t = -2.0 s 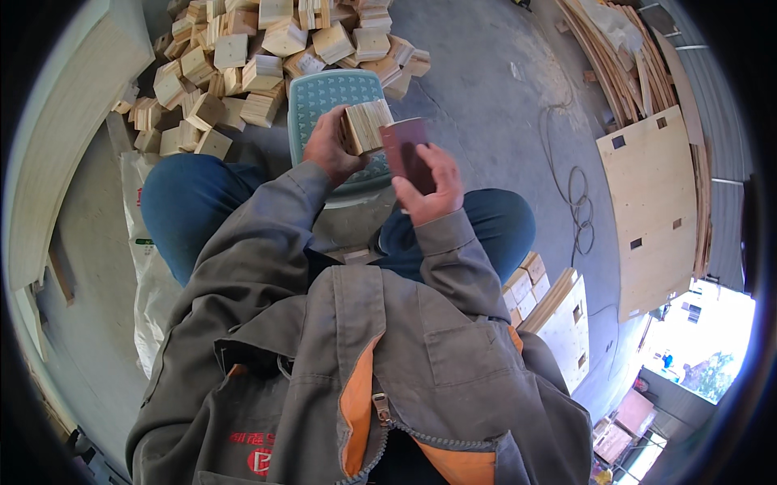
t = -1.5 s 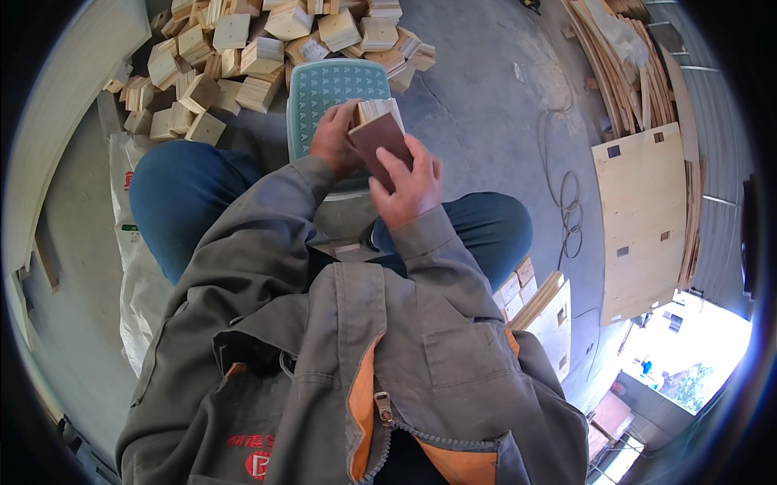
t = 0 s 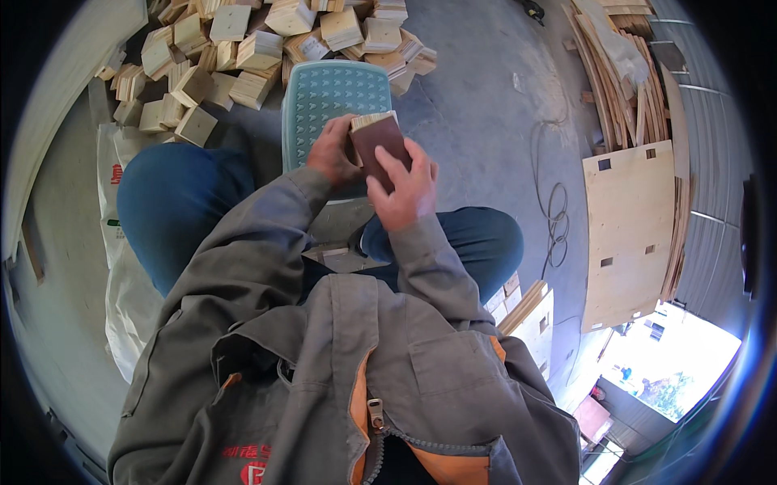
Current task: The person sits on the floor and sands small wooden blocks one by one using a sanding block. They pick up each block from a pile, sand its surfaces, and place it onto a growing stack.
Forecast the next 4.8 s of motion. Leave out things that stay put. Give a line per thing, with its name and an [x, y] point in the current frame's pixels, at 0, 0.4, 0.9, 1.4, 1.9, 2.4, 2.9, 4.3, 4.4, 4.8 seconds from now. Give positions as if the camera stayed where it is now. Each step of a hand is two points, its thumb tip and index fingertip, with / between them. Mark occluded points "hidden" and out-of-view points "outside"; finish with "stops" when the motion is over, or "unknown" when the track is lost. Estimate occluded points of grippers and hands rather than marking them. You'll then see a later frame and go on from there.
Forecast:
layered plywood block: [371, 129] [372, 137] [319, 84] [326, 98] [361, 136] [379, 171] [524, 200] [391, 302] [389, 301] [400, 306]
reddish-brown sanding block: [382, 152] [424, 117] [376, 147] [372, 168] stops
left hand: [369, 165]/[356, 117] [362, 168]/[353, 117] [307, 92]/[326, 96] [283, 89]/[331, 94] [328, 120]/[351, 114] [350, 166]/[369, 149] [349, 128]/[372, 126] [330, 155]/[329, 143] stops
right hand: [375, 178]/[380, 148] [410, 130]/[430, 110] [361, 164]/[386, 136] [378, 162]/[400, 138] [406, 192]/[418, 159] [397, 219]/[425, 165] [523, 253]/[540, 219] [383, 312]/[404, 312] [384, 313]/[403, 309] [406, 312]/[413, 303]

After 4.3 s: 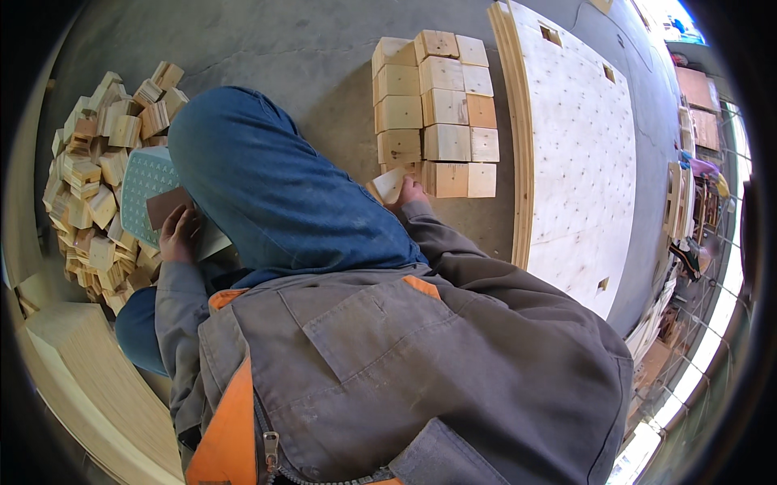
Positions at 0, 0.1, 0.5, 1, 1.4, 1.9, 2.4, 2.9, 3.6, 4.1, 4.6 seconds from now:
layered plywood block: [387, 187] [385, 188] [395, 181] [400, 179] [406, 178] [406, 180] [406, 180] [406, 180] hidden hidden hidden
reddish-brown sanding block: [169, 207] [169, 207] [169, 207] [169, 207] [169, 207] [169, 207] [169, 207] [169, 207] [160, 221] [167, 214] [168, 215]
left hand: [185, 213]/[183, 205] [185, 213]/[183, 205] [185, 212]/[183, 205] [187, 214]/[184, 206] [189, 212]/[185, 205] [188, 211]/[185, 206] [192, 204]/[186, 198] [194, 198]/[182, 192] [206, 218]/[186, 202] [190, 233]/[172, 226] [146, 240]/[131, 244]
right hand: [387, 204]/[406, 179] [389, 203]/[402, 179] [401, 181]/[399, 166] [365, 213]/[366, 197] [366, 180]/[371, 167] [360, 200]/[359, 193] [396, 210]/[396, 201] [411, 190]/[412, 179] [233, 48]/outside [194, 214]/[169, 180] [196, 221]/[168, 193]

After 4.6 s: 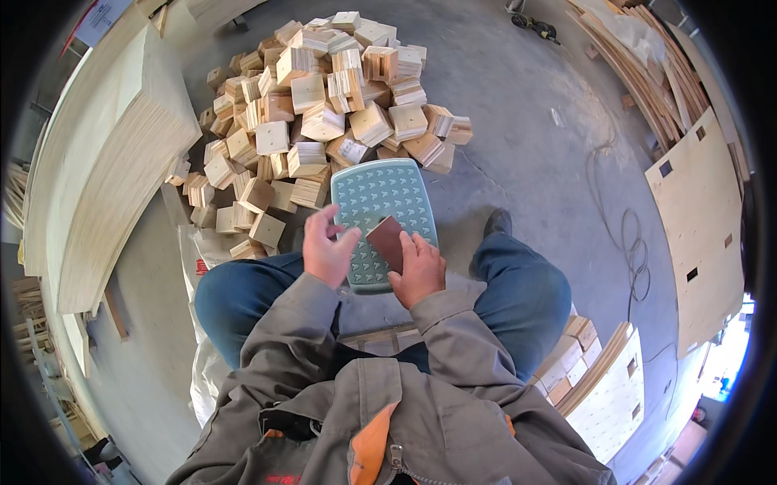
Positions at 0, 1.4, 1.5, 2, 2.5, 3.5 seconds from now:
reddish-brown sanding block: [390, 245] [396, 247] [394, 247] [396, 248] [394, 246] [429, 227]
layered plywood block: [307, 159] [307, 159] [307, 159] [312, 164] [307, 158] [393, 222]
left hand: [356, 231]/[338, 208] [308, 177]/[290, 148] [304, 175]/[293, 144] [307, 181]/[291, 153] [311, 171]/[280, 158] [398, 268]/[364, 216]
right hand: [394, 274]/[406, 232] [401, 283]/[416, 240] [401, 284]/[415, 240] [400, 285]/[412, 242] [401, 278]/[412, 237] [423, 252]/[446, 221]

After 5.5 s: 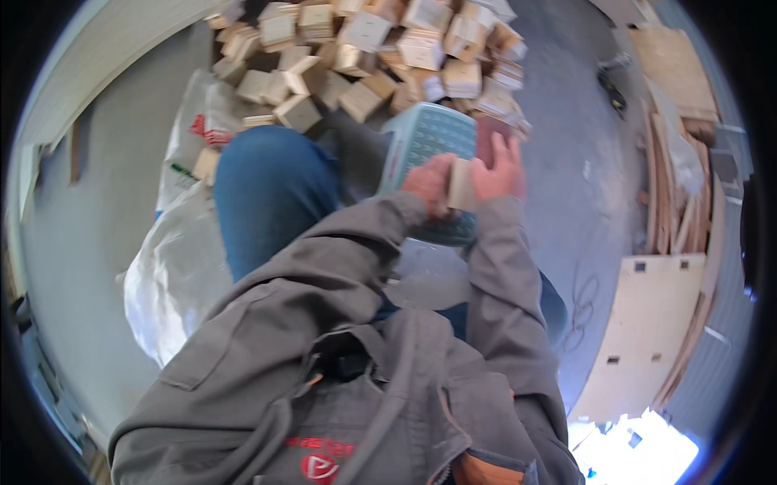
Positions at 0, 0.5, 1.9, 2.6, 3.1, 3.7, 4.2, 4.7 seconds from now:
reddish-brown sanding block: [493, 145] [477, 218] [469, 199] [481, 154] [474, 179] [474, 231] [496, 141] [463, 223]
right hand: [479, 160]/[499, 133] [456, 236]/[482, 206] [451, 223]/[473, 189] [461, 174]/[481, 146] [461, 201]/[478, 169] [455, 252]/[475, 223] [479, 162]/[496, 135] [446, 249]/[463, 218]

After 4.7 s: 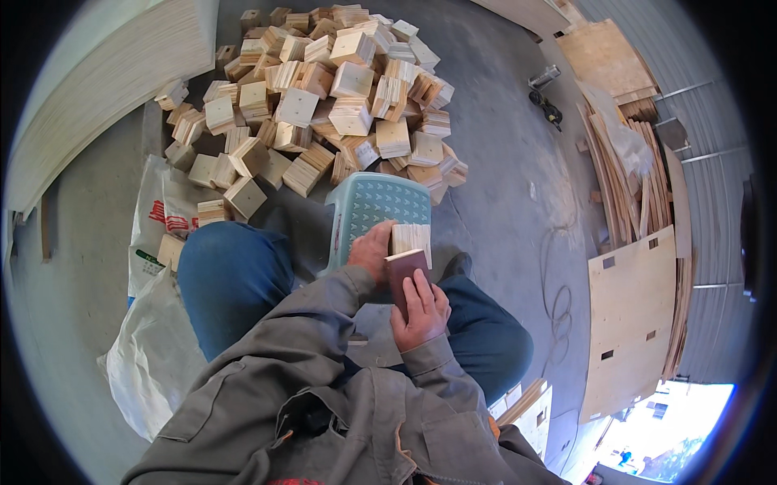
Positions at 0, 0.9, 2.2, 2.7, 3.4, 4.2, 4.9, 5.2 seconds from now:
reddish-brown sanding block: [409, 281] [412, 282] [435, 203] [426, 289] [439, 232] [440, 209] [417, 228] [457, 220]
left hand: [402, 259]/[393, 223] [400, 259]/[392, 220] [405, 271]/[395, 221] [408, 266]/[395, 220] [405, 269]/[396, 220] [406, 272]/[397, 221] [406, 265]/[394, 219] [407, 274]/[398, 221]
right hand: [399, 308]/[408, 277] [400, 309]/[409, 278] [422, 226]/[434, 196] [412, 313]/[425, 283] [427, 253]/[444, 224] [427, 232]/[440, 202] [407, 254]/[416, 223] [446, 235]/[461, 209]

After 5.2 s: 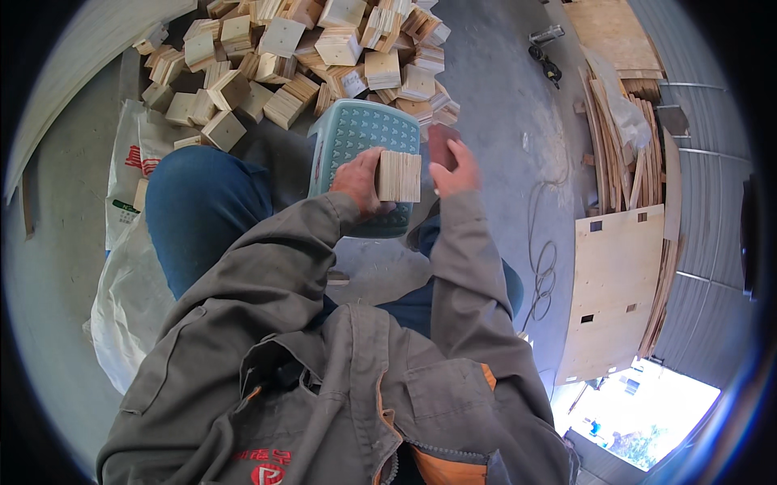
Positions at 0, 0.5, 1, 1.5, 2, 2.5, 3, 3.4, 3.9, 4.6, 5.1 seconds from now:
reddish-brown sanding block: [444, 152] [433, 212] [427, 208] [441, 202] [410, 209] [428, 141] [416, 195] [420, 131] [400, 202] [397, 206] [422, 132]
layered plywood block: [398, 177] [390, 170] [389, 192] [388, 162] [391, 163] [392, 164] [397, 164] [392, 166] [399, 161] [398, 163] [392, 167]
left hand: [389, 205]/[381, 149] [386, 187]/[371, 146] [383, 205]/[374, 155] [382, 186]/[370, 123] [385, 188]/[373, 132] [388, 189]/[381, 138] [391, 186]/[381, 139] [388, 191]/[382, 139] [394, 183]/[383, 140] [392, 184]/[382, 139] [390, 191]/[384, 142]
right hand: [432, 166]/[449, 141] [425, 224]/[444, 200] [415, 224]/[433, 197] [427, 217]/[453, 191] [393, 234]/[409, 204] [409, 162]/[423, 134] [394, 216]/[408, 185] [402, 151]/[417, 124] [384, 227]/[392, 197] [381, 231]/[389, 199] [408, 154]/[417, 126]

